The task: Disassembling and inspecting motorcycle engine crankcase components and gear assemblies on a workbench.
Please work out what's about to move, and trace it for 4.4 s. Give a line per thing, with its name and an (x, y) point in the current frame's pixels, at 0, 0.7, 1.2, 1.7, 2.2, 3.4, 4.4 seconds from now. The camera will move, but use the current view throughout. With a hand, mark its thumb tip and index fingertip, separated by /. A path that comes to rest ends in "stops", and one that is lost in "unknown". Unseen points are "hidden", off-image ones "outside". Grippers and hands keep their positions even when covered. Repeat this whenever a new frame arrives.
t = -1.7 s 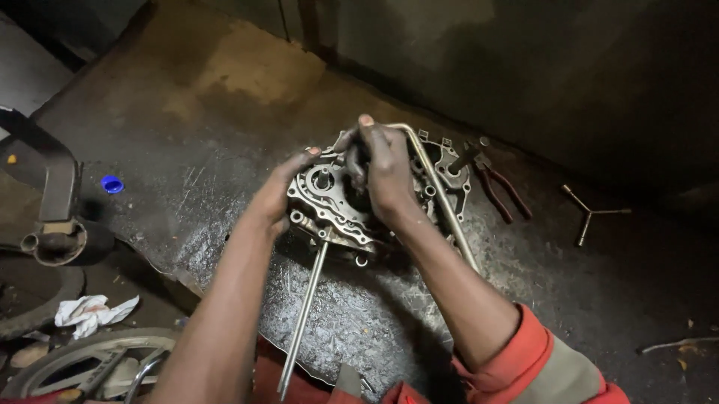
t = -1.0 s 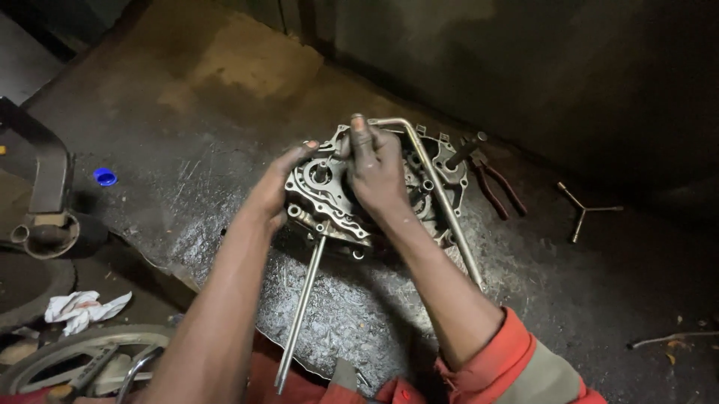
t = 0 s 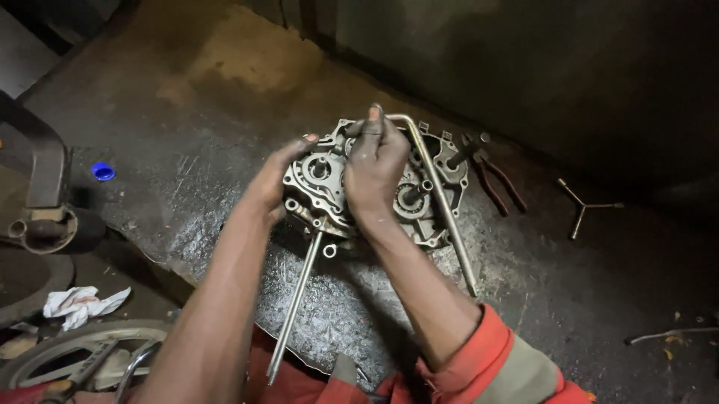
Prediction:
metal engine crankcase: (374, 185) (377, 185) (379, 182) (385, 180) (391, 184) stops
L-shaped socket wrench: (439, 192) (439, 192) (439, 192) (439, 192) (439, 192) (415, 194) (418, 197)
left hand: (315, 139)/(328, 152) (321, 135)/(333, 147) (321, 134)/(328, 143) (329, 134)/(329, 141) (334, 132)/(330, 136) (335, 131)/(336, 139) (345, 137)/(332, 142)
right hand: (372, 112)/(338, 143) (368, 112)/(345, 150) (348, 125)/(338, 157) (413, 110)/(379, 137) (464, 205)/(491, 175) (427, 252)/(425, 209) (435, 265)/(426, 232)

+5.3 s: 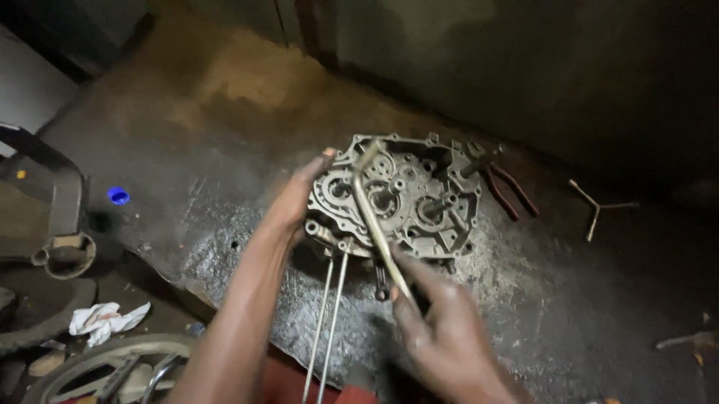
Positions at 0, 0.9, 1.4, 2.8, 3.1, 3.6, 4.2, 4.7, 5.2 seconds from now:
L-shaped socket wrench: (376, 230) (370, 225) (401, 194) (413, 217) stops
left hand: (332, 151)/(335, 161) (332, 153)/(329, 162) (322, 157)/(309, 162) (312, 166)/(312, 183) (308, 171)/(311, 190) (324, 159)/(324, 179) (327, 158)/(327, 180) (306, 169)/(307, 187) (313, 163)/(311, 180)
right hand: (393, 302)/(386, 246) (390, 296)/(385, 240) (418, 235)/(415, 194) (371, 138)/(346, 178) (329, 155)/(334, 196) (357, 138)/(349, 176) (322, 199)/(330, 192) (329, 199)/(341, 198) (330, 197)/(347, 204)

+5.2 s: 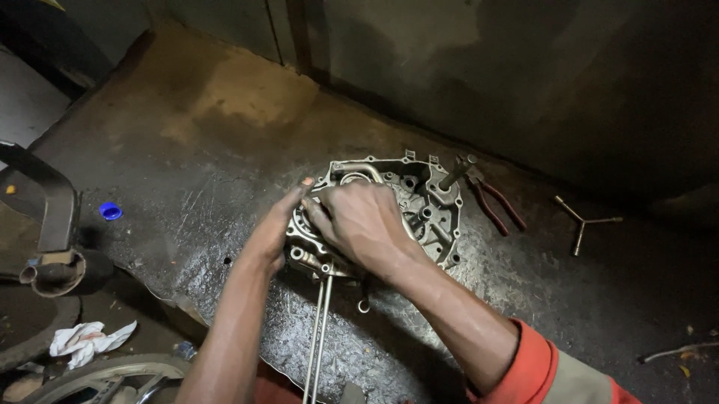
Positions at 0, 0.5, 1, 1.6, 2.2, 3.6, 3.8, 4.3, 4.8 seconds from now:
L-shaped socket wrench: (404, 223) (404, 223) (404, 223) (404, 223) (404, 223) (404, 223) (404, 223) (418, 206) (482, 207)
left hand: (307, 181)/(304, 197) (303, 182)/(300, 196) (309, 180)/(315, 199) (305, 181)/(311, 197) (297, 184)/(305, 199) (291, 185)/(302, 196) (289, 185)/(301, 194) (296, 187)/(291, 195) (298, 183)/(298, 192)
right hand: (323, 214)/(339, 220) (320, 209)/(337, 218) (320, 215)/(338, 218) (321, 216)/(337, 218) (418, 223)/(414, 217) (404, 226)/(402, 212) (399, 226)/(403, 213) (419, 249)/(414, 197) (473, 211)/(479, 209)

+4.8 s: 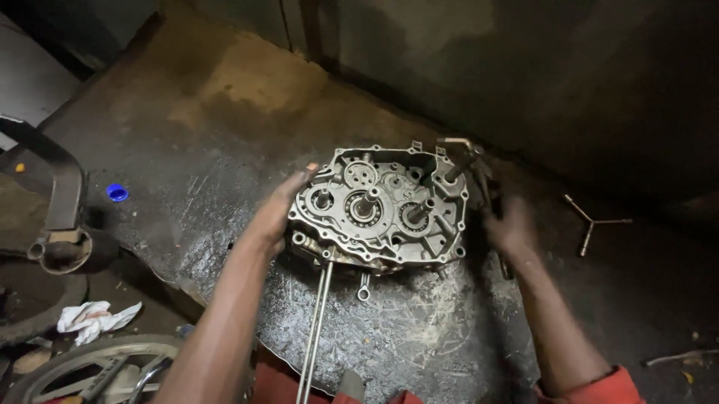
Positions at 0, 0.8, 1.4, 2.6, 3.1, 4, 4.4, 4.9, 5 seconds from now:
metal engine crankcase: (379, 209) (378, 211) (362, 188) (359, 147) (359, 138) (393, 148) (406, 157) stops
L-shaped socket wrench: (490, 202) (468, 256) stops
left hand: (305, 171)/(304, 180) (286, 258)/(300, 260) (265, 290)/(272, 237) (237, 17)/(268, 21) outside/(290, 0) outside (317, 120)/(310, 129) (331, 146)/(333, 154) (333, 147)/(334, 159)
right hand: (481, 206)/(486, 204) (442, 162)/(423, 148) (417, 136)/(398, 130) (450, 122)/(451, 119) (459, 148)/(462, 122) (458, 145)/(452, 141) (462, 149)/(457, 152) (463, 156)/(449, 163) (461, 153)/(446, 159)

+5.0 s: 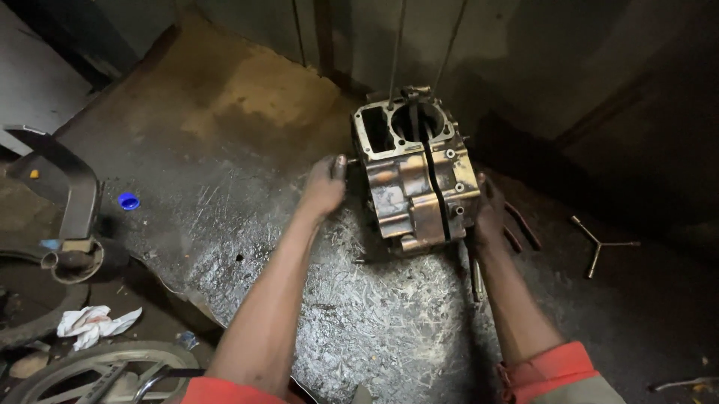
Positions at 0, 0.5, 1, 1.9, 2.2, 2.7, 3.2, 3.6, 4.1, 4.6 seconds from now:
left hand: (345, 165)/(345, 175) (373, 232)/(378, 239) (380, 236)/(377, 242) (370, 232)/(375, 238) (372, 229)/(378, 235) (373, 238)/(377, 231) (368, 237)/(368, 230) (372, 237)/(370, 249) (375, 231)/(368, 235) (373, 216)/(370, 231)

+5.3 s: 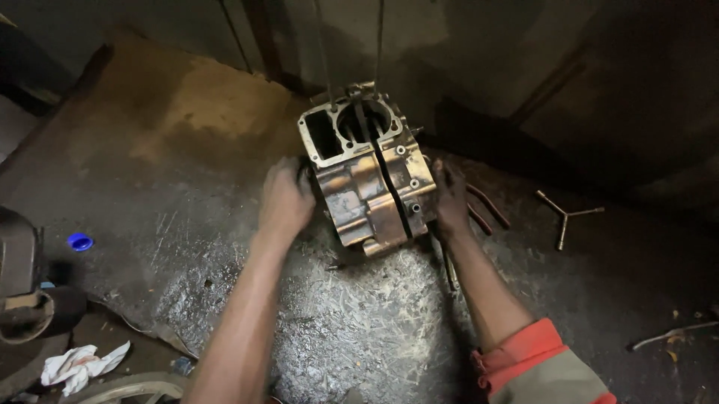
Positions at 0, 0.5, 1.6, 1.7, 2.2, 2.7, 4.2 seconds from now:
left hand: (309, 176)/(305, 171) (307, 181)/(302, 174) (368, 131)/(329, 91) (366, 131)/(329, 92) (365, 108)/(342, 99) (364, 113)/(348, 91) (361, 104)/(347, 108)
right hand: (441, 171)/(427, 174) (439, 169)/(430, 168) (434, 168)/(428, 158) (430, 167)/(423, 163) (436, 161)/(429, 156) (435, 165)/(428, 164) (428, 162)/(424, 164)

